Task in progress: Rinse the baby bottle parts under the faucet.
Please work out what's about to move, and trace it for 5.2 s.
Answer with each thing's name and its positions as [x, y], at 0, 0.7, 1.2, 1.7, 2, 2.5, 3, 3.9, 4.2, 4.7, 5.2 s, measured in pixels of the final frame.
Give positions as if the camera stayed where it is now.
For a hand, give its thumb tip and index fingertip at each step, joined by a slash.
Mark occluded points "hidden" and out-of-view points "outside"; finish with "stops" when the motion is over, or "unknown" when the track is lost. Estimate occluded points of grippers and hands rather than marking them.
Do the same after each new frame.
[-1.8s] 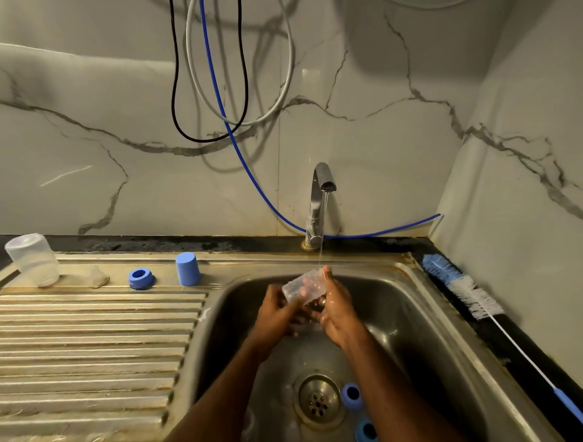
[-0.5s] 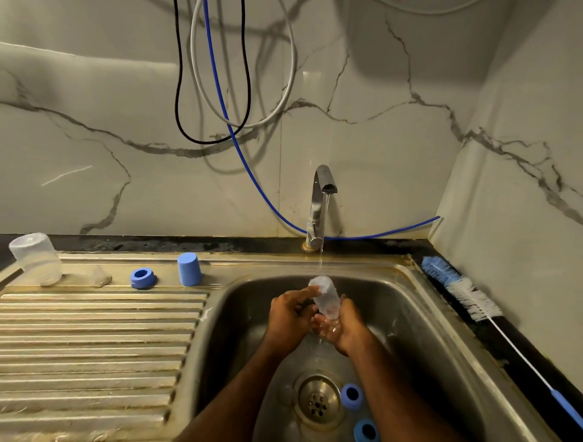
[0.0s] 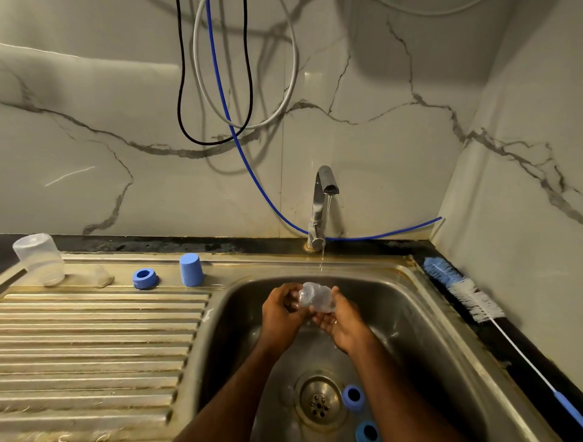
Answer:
clear plastic baby bottle: [316, 297] [317, 291] [316, 297] [321, 303] [322, 300] [310, 311] [313, 323] [312, 333] [313, 323] [319, 323] [311, 333]
left hand: [313, 307]/[303, 289] [318, 308]/[306, 288] [320, 313]/[305, 289] [312, 307]/[316, 284] [318, 310]/[318, 287] [289, 311]/[295, 305] [286, 312]/[295, 307] [290, 315]/[299, 313] stops
right hand: [331, 289]/[322, 297] [316, 288]/[326, 280] [324, 286]/[319, 290] [329, 291]/[311, 316] [331, 292]/[320, 306] [303, 315]/[310, 292] [305, 321]/[314, 306] [300, 328]/[312, 316] [304, 314]/[323, 309] [308, 325]/[319, 311] [301, 325]/[318, 321]

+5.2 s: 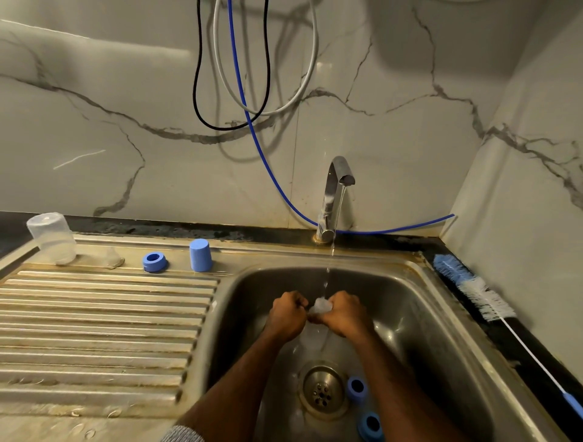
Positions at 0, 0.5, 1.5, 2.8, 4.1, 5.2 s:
clear plastic baby bottle: [317, 324] [318, 320] [315, 322] [331, 304] [286, 305] outside
left hand: [299, 306]/[307, 305] [296, 307]/[305, 305] [298, 311]/[307, 308] [320, 306]/[327, 292] [275, 286]/[275, 278] outside
right hand: [307, 316]/[324, 313] [311, 315]/[320, 303] [312, 308]/[324, 315] [347, 302]/[327, 329] [275, 317]/[287, 295] outside/[20, 244]

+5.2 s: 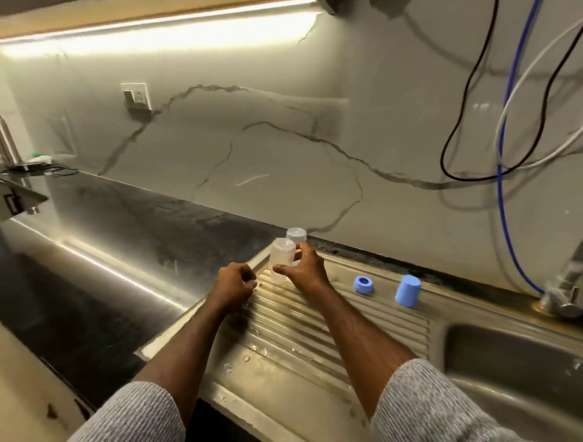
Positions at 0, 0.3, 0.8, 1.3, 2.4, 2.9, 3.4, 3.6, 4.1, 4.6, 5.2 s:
clear silicone bottle nipple: outside outside outside outside [542, 404] [557, 393] [558, 385] [561, 386] [568, 387] [569, 385] [574, 383]
left hand: [254, 284]/[254, 283] [256, 285]/[256, 283] [264, 286]/[265, 285] [422, 314]/[421, 324] [522, 392]/[525, 385] [539, 400]/[527, 376] [552, 389]/[544, 376] [554, 390]/[543, 373] [550, 385]/[548, 373] [544, 377]/[545, 375] [543, 375]/[560, 382]
right hand: [272, 269]/[291, 248] [264, 270]/[281, 251] [283, 283]/[300, 262] [446, 346]/[452, 339] [549, 406]/[543, 405] [564, 395]/[557, 385] [557, 388]/[548, 373] [560, 379]/[553, 370] [550, 382]/[544, 379] [549, 383]/[547, 377] [556, 379]/[554, 374]

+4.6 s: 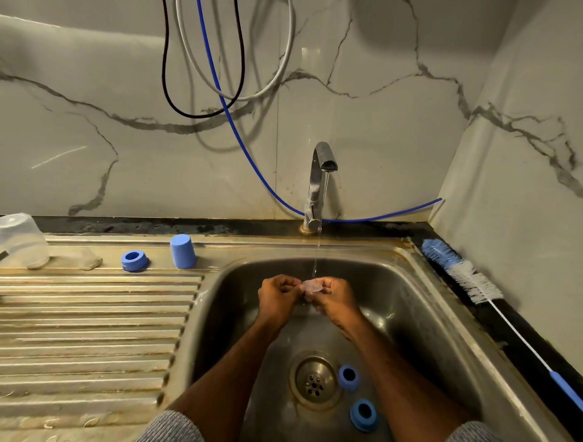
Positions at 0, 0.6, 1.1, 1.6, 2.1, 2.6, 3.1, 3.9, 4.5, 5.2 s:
clear silicone bottle nipple: [312, 287] [314, 285] [307, 289] [307, 287] [307, 283] [312, 287] [318, 281] [312, 274] [225, 279] [122, 288]
left hand: [301, 287]/[301, 285] [299, 286]/[310, 286] [305, 293]/[310, 288] [310, 289]/[313, 280] [306, 290]/[312, 296] [320, 294]/[314, 286] [317, 291]/[313, 276] [292, 271]/[293, 278] [168, 286]/[166, 295] outside
right hand: [303, 291]/[304, 286] [310, 285]/[309, 281] [305, 282]/[311, 288] [310, 272]/[305, 284] [308, 277]/[301, 281] [311, 275]/[310, 278] [321, 269]/[321, 268] [317, 270]/[315, 271] [224, 275]/[228, 271] [34, 291]/[33, 281]

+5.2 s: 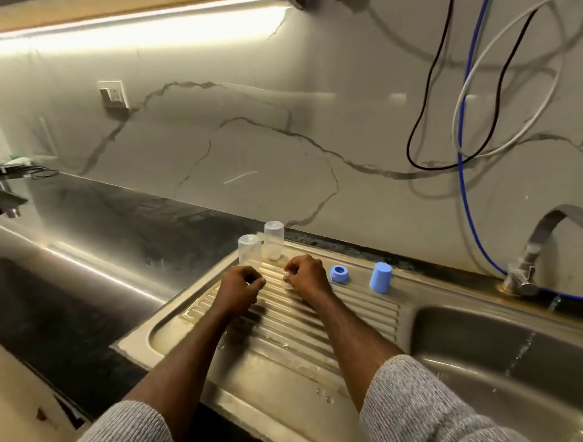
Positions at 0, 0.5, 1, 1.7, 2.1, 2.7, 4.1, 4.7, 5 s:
clear silicone bottle nipple: [342, 294] [289, 282] stops
periwinkle blue bottle collar ring: outside outside outside [516, 377] [512, 352] [526, 352] [531, 349] [517, 344] [527, 350]
left hand: [264, 280]/[263, 284] [360, 289]/[358, 298] [536, 411]/[530, 415] [500, 370]/[499, 359] [511, 358]/[515, 351] [530, 362]/[532, 352] [523, 347]/[538, 345] [500, 331]/[529, 347] [516, 347]/[538, 352]
right hand: [285, 278]/[285, 270] [375, 307]/[374, 302] outside [513, 388]/[516, 374] [514, 357]/[509, 341] [522, 339]/[519, 340] [536, 334]/[512, 333] [530, 340]/[509, 329] [535, 341]/[519, 340]

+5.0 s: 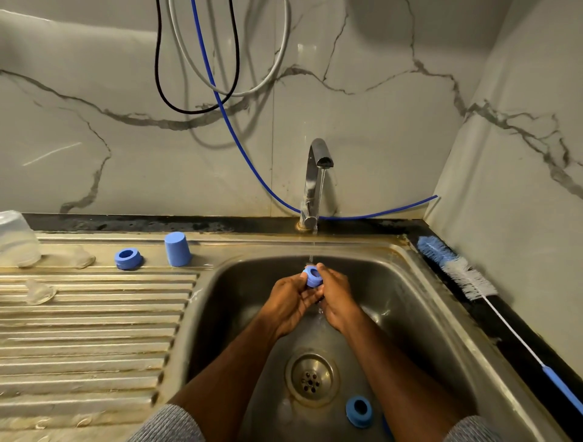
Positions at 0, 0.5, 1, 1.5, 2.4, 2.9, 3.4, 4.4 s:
periwinkle blue bottle collar ring: [312, 276] [311, 275] [304, 271] [305, 269] [305, 267] [298, 280] [308, 293] [298, 279]
left hand: [304, 277]/[319, 275] [304, 276]/[318, 274] [293, 274]/[309, 273] [306, 274]/[305, 258] [297, 286]/[295, 266] [293, 283]/[293, 272] [301, 298]/[298, 300] [285, 305]/[288, 289]
right hand: [318, 267]/[308, 270] [304, 265]/[302, 264] [307, 270]/[299, 264] [315, 264]/[303, 269] [311, 271]/[310, 258] [306, 286]/[296, 280] [314, 284]/[307, 291] [299, 278]/[296, 273]

